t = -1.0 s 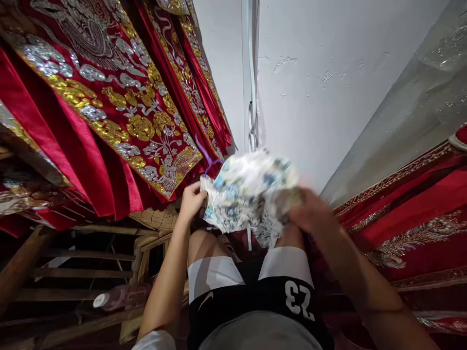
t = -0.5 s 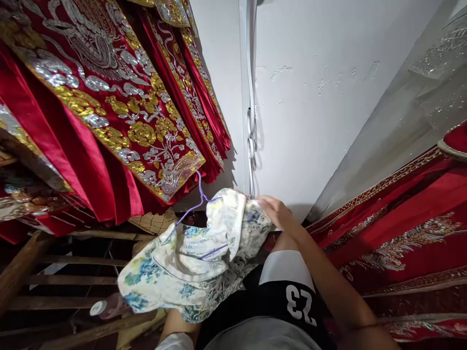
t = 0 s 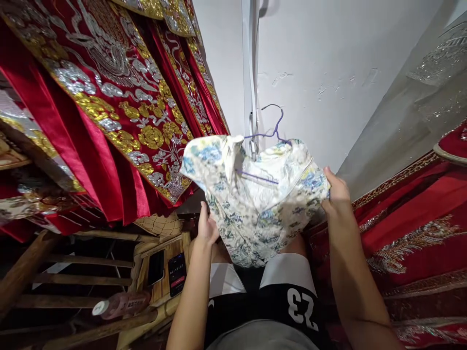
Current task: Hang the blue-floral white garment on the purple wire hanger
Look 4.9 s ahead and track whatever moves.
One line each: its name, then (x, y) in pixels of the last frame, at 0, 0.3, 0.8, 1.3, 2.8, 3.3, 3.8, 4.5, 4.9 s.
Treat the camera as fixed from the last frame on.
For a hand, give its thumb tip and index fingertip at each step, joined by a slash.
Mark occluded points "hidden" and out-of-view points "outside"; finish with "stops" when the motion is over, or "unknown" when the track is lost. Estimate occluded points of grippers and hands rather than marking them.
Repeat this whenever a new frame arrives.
blue-floral white garment: (253, 204) (243, 199) (250, 210) (249, 207) (262, 195) (261, 198) (262, 193) (263, 234) (263, 230)
purple wire hanger: (271, 144) (253, 141) (257, 156) stops
right hand: (322, 164)/(317, 174) (307, 157)/(304, 167) (309, 210)/(308, 217) (263, 223)/(273, 237) (266, 170)/(261, 178) (264, 179)/(263, 187) (269, 216)/(269, 225) (271, 215)/(263, 225) (265, 210)/(261, 205)

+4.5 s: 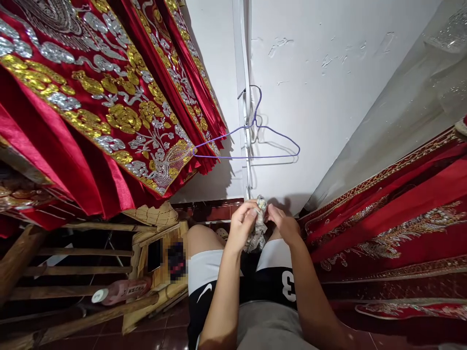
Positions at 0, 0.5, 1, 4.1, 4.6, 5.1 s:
blue-floral white garment: (258, 224) (258, 220) (249, 203) (190, 212) (235, 191) (237, 194)
left hand: (255, 209)/(258, 211) (250, 222)/(249, 226) (213, 208)/(210, 213) unknown
right hand: (267, 204)/(258, 215) (260, 200)/(255, 194) (266, 163)/(269, 168) (258, 317)/(238, 231) (262, 228)/(252, 231) (257, 218)/(259, 228)

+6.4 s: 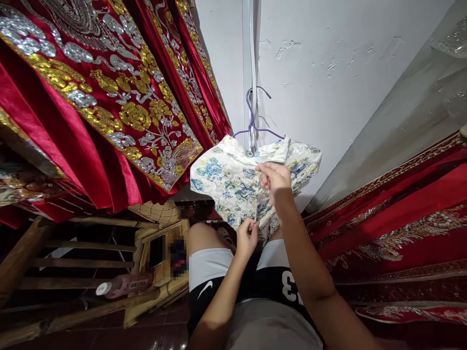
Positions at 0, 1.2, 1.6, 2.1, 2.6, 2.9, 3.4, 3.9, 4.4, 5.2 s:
blue-floral white garment: (252, 185) (248, 177) (268, 185) (253, 225) (254, 232) (253, 211) (251, 202) (258, 195) (268, 186) (264, 176)
purple wire hanger: (254, 132) (254, 132) (254, 132) (254, 132) (254, 132) (254, 132) (254, 132) (254, 132) (254, 132) (242, 121)
left hand: (258, 223)/(255, 231) (191, 149)/(196, 146) (227, 194)/(228, 189) (241, 201)/(243, 203) (250, 217)/(256, 212) (224, 221)/(228, 221) (201, 188)/(209, 190) (214, 159)/(224, 147) (205, 145)/(199, 144) (206, 141)/(211, 144)
right hand: (257, 163)/(258, 173) (252, 190)/(254, 198) (255, 203)/(256, 210) (263, 228)/(266, 225) (253, 218)/(257, 220) (264, 168)/(264, 156) (280, 168)/(280, 170) (297, 164)/(314, 139) (313, 145)/(307, 147) (350, 118)/(326, 119)

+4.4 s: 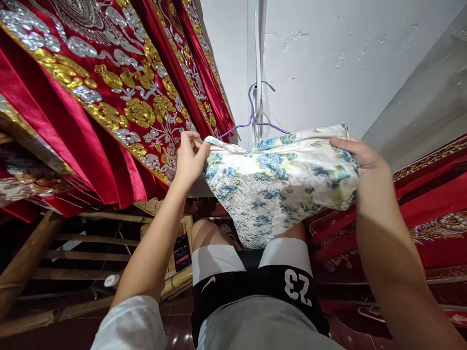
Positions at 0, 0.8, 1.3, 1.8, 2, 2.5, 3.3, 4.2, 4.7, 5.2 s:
blue-floral white garment: (271, 185) (268, 175) (267, 162) (214, 236) (202, 243) (251, 187) (247, 190) (241, 188) (240, 188) (247, 190)
purple wire hanger: (253, 129) (247, 118) (238, 117) (216, 188) (221, 194) (276, 136) (264, 127) stops
left hand: (209, 143)/(203, 141) (210, 138)/(214, 141) (221, 143)/(218, 147) (254, 164)/(237, 174) (261, 182)/(241, 185) unknown
right hand: (320, 143)/(313, 145) (360, 115)/(334, 116) (334, 118)/(297, 119) (263, 192)/(249, 158) (260, 203)/(252, 172) (305, 171)/(316, 151) (280, 210)/(279, 214) (266, 210)/(266, 215) (264, 209)/(263, 214) (262, 215)/(263, 224)

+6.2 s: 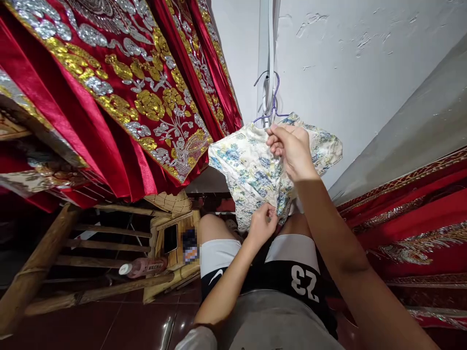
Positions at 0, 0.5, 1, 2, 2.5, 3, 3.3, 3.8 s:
blue-floral white garment: (263, 173) (269, 179) (263, 172) (271, 202) (275, 221) (264, 209) (252, 195) (261, 184)
left hand: (273, 212)/(275, 213) (274, 136)/(277, 137) (202, 159)/(212, 159) (311, 223)/(317, 232) (267, 188)/(273, 198) unknown
right hand: (272, 121)/(270, 132) (274, 136)/(275, 146) (270, 182)/(273, 191) unknown

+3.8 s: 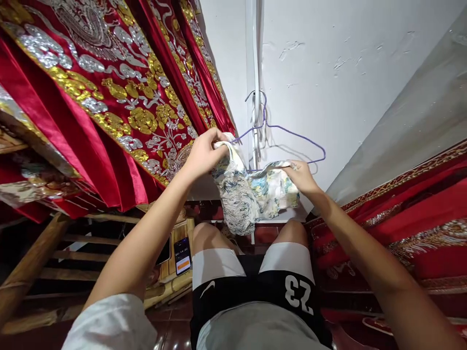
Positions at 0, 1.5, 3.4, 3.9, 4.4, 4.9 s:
blue-floral white garment: (252, 193) (259, 187) (247, 195) (246, 193) (259, 185) (255, 188)
left hand: (224, 151)/(226, 147) (183, 149)/(212, 149) (236, 225)/(240, 224) (222, 217)/(215, 214) (261, 231)/(263, 228) (260, 225)/(261, 225)
right hand: (281, 168)/(285, 174) (331, 145)/(300, 155) (254, 226)/(257, 234) (268, 223)/(270, 236) (263, 222)/(264, 236) (262, 151)/(260, 163)

